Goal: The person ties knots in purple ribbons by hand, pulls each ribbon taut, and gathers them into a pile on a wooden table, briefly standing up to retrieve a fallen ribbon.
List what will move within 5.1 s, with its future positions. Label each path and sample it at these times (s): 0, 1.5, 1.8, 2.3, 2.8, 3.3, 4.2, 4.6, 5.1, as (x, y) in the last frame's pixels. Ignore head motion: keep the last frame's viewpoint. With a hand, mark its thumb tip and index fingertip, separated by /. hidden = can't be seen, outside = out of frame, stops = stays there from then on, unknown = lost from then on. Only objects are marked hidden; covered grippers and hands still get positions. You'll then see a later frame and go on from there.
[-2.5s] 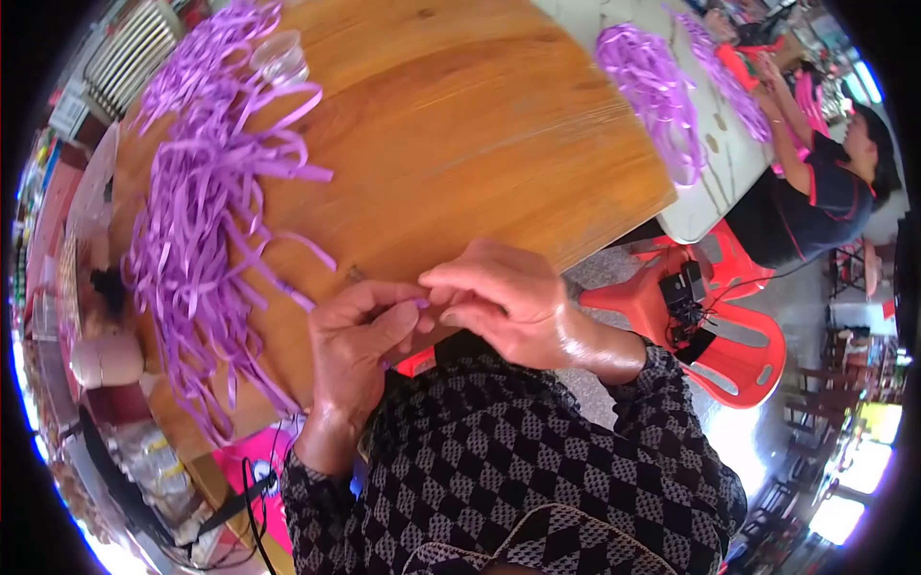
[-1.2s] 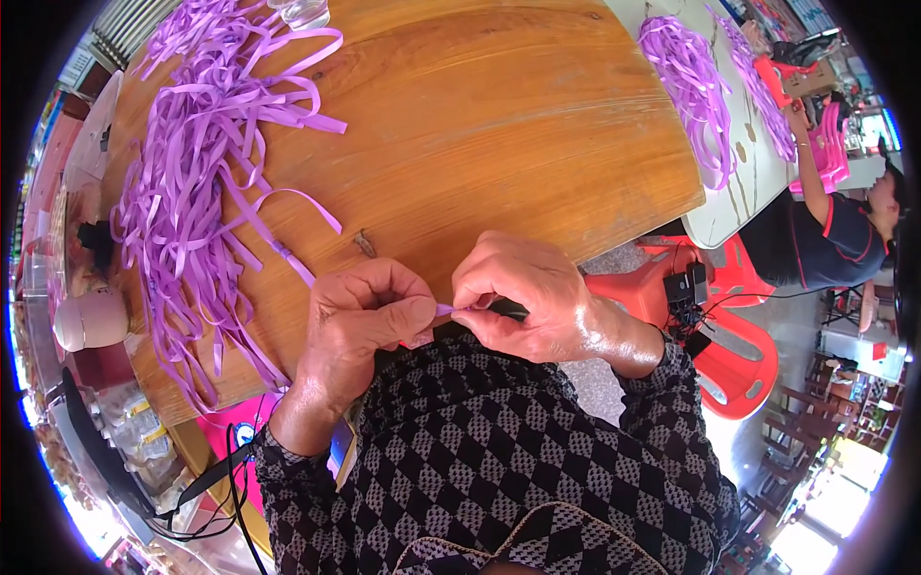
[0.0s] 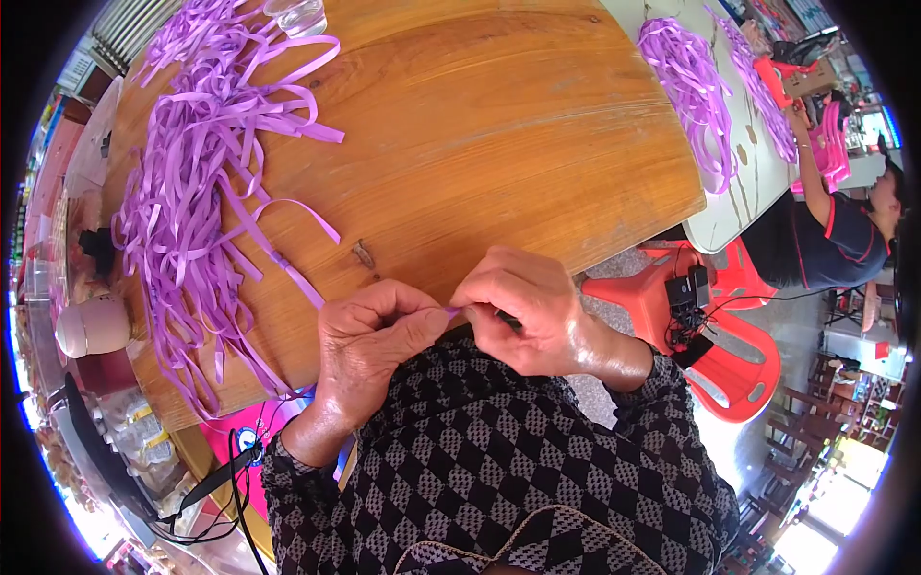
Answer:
single purple ribbon: (453, 310) (383, 198) (445, 272) (418, 255) (399, 291) (422, 295) (386, 280) (408, 296) (419, 296)
left hand: (438, 314)/(436, 317) (355, 281)/(289, 195) (393, 289)/(396, 291) (375, 256)/(396, 222) (434, 314)/(432, 275) (416, 293)/(399, 279) (382, 287)/(386, 298) (408, 314)/(397, 296) (382, 299)/(364, 259)
right hand: (475, 309)/(461, 298) (457, 263)/(461, 251) (515, 239)/(517, 230) (470, 307)/(463, 295) (435, 271)/(434, 260) (431, 284)/(431, 248) (404, 307)/(410, 291) (418, 318)/(433, 302) (470, 305)/(483, 276)

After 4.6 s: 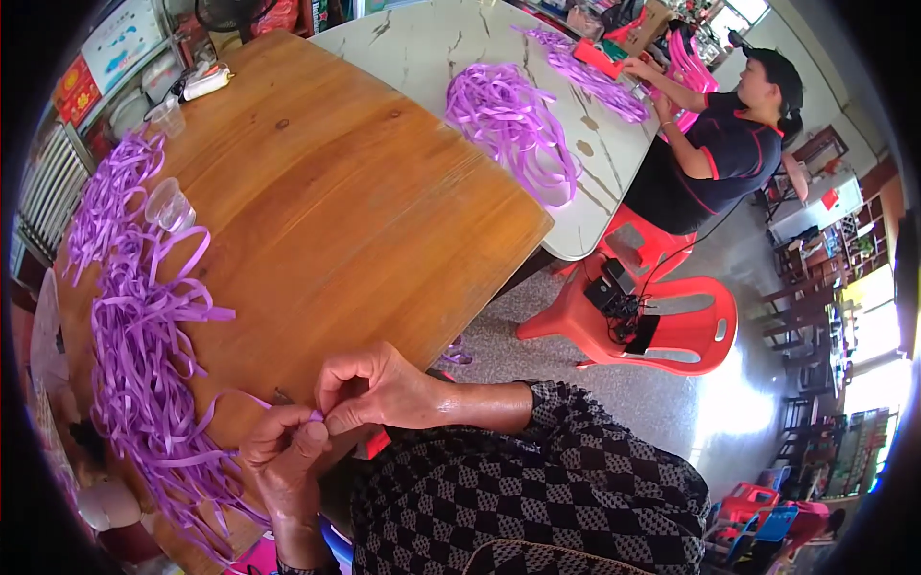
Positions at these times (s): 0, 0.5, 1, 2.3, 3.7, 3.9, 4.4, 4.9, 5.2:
single purple ribbon: (315, 417) (319, 414) (308, 427) (335, 409) (345, 416) stops
left hand: (319, 429)/(310, 419) (292, 425)/(270, 401) (278, 449)/(252, 430) (327, 412)/(334, 410) (336, 418)/(340, 414) (338, 417)/(341, 415) (338, 414)/(340, 416) (348, 423)/(352, 409) (343, 419)/(347, 415)
right hand: (329, 430)/(335, 414) (360, 406)/(361, 382) (358, 394)/(343, 384) (348, 408)/(328, 387) (354, 413)/(344, 402) (351, 413)/(339, 402) (364, 396)/(347, 397) (372, 391)/(358, 393) (362, 421)/(333, 386)

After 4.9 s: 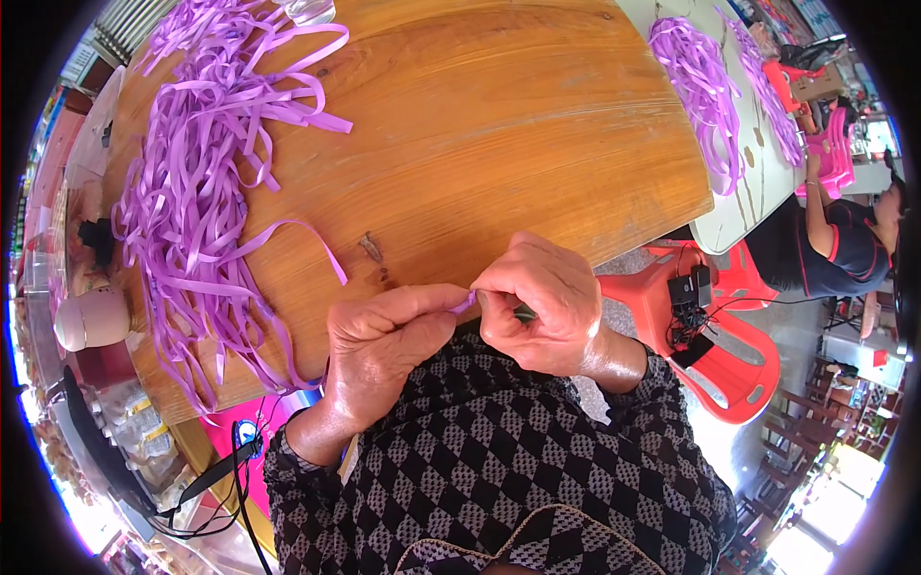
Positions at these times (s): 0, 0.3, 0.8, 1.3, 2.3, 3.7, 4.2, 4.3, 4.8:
single purple ribbon: (465, 302) (461, 301) (450, 323) (452, 325) (449, 307) (457, 315) (437, 303) (412, 352) (377, 241)
left hand: (453, 312)/(464, 298) (448, 306)/(451, 302) (432, 324)/(429, 323) (440, 324)/(436, 328) (454, 324)/(443, 315) (456, 324)/(451, 324) (410, 316)/(425, 304) (260, 277)/(295, 258) (129, 291)/(133, 272)
right hand: (496, 286)/(490, 284) (474, 318)/(468, 263) (477, 321)/(482, 311) (460, 337)/(479, 317) (488, 298)/(479, 279) (477, 299)/(473, 302) (432, 392)/(398, 308) (423, 402)/(390, 346) (559, 208)/(553, 191)

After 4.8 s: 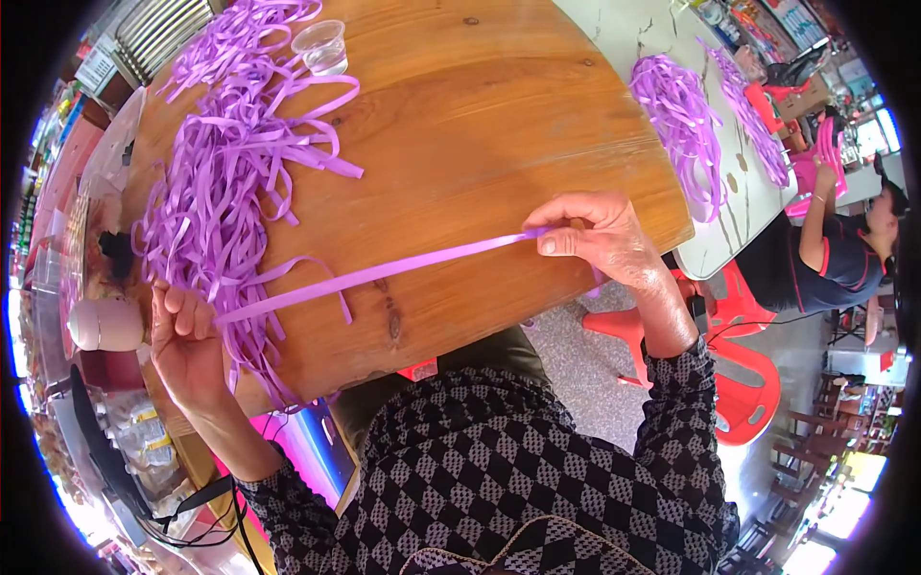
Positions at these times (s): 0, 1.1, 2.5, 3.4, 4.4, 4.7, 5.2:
single purple ribbon: (381, 270) (448, 308) (409, 254) (395, 250) (372, 263) (363, 272) (404, 286)
left hand: (152, 302)/(157, 285) (469, 304)/(451, 255) (160, 362)/(163, 352) (156, 335)/(156, 314) (144, 335)/(145, 330) (143, 335)/(142, 331) (367, 325)/(367, 319)
right hand: (539, 240)/(534, 227) (467, 294)/(461, 286) (674, 171)/(670, 180) (663, 174)/(653, 157) (671, 178)/(671, 171) (667, 173)/(663, 171) (461, 305)/(457, 300)

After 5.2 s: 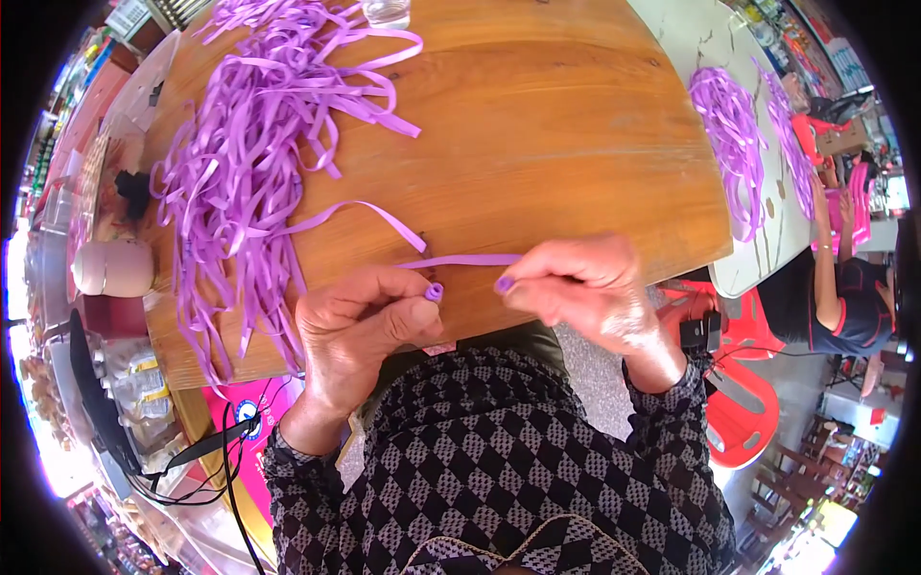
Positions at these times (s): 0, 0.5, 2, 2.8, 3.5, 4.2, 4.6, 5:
single purple ribbon: (463, 260) (472, 257) (465, 246) (462, 242) (454, 232) stops
left hand: (418, 296)/(417, 289) (458, 327)/(458, 316) (466, 325)/(461, 309) (479, 339)/(473, 320) (467, 323)/(457, 305) (468, 339)/(464, 320) (467, 337)/(462, 318) (445, 315)/(431, 278)
right hand: (519, 289)/(515, 284) (494, 325)/(498, 316) (480, 329)/(490, 315) (479, 337)/(490, 331) (480, 309)/(485, 320) (484, 327)/(484, 331) (478, 324)/(481, 328) (497, 287)/(497, 299)

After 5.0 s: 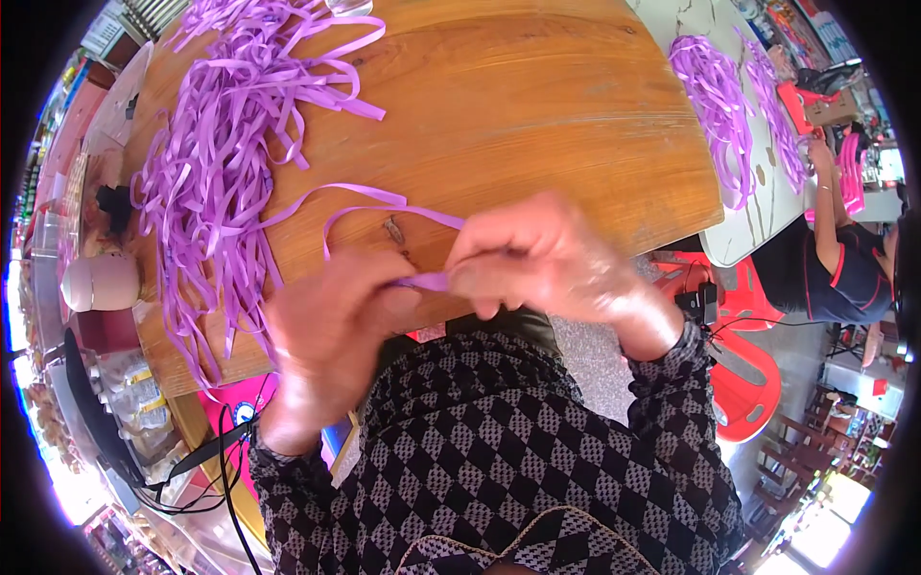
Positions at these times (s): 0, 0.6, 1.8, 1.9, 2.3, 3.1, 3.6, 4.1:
single purple ribbon: (422, 213) (437, 205) (563, 144) (562, 144) (452, 233) (445, 172) (396, 201) (375, 209)
left hand: (413, 300)/(395, 263) (214, 266)/(238, 251) (412, 255)/(426, 234) (410, 256)/(422, 237) (329, 247)/(327, 233) (138, 277)/(145, 266) (149, 300)/(153, 284) (138, 302)/(144, 305)
right hand: (466, 267)/(468, 279) (626, 185)/(602, 164) (436, 249)/(427, 223) (435, 253)/(428, 227) (546, 172)/(549, 139) (740, 152)/(734, 145) (739, 161)/(731, 152) (729, 161)/(718, 149)

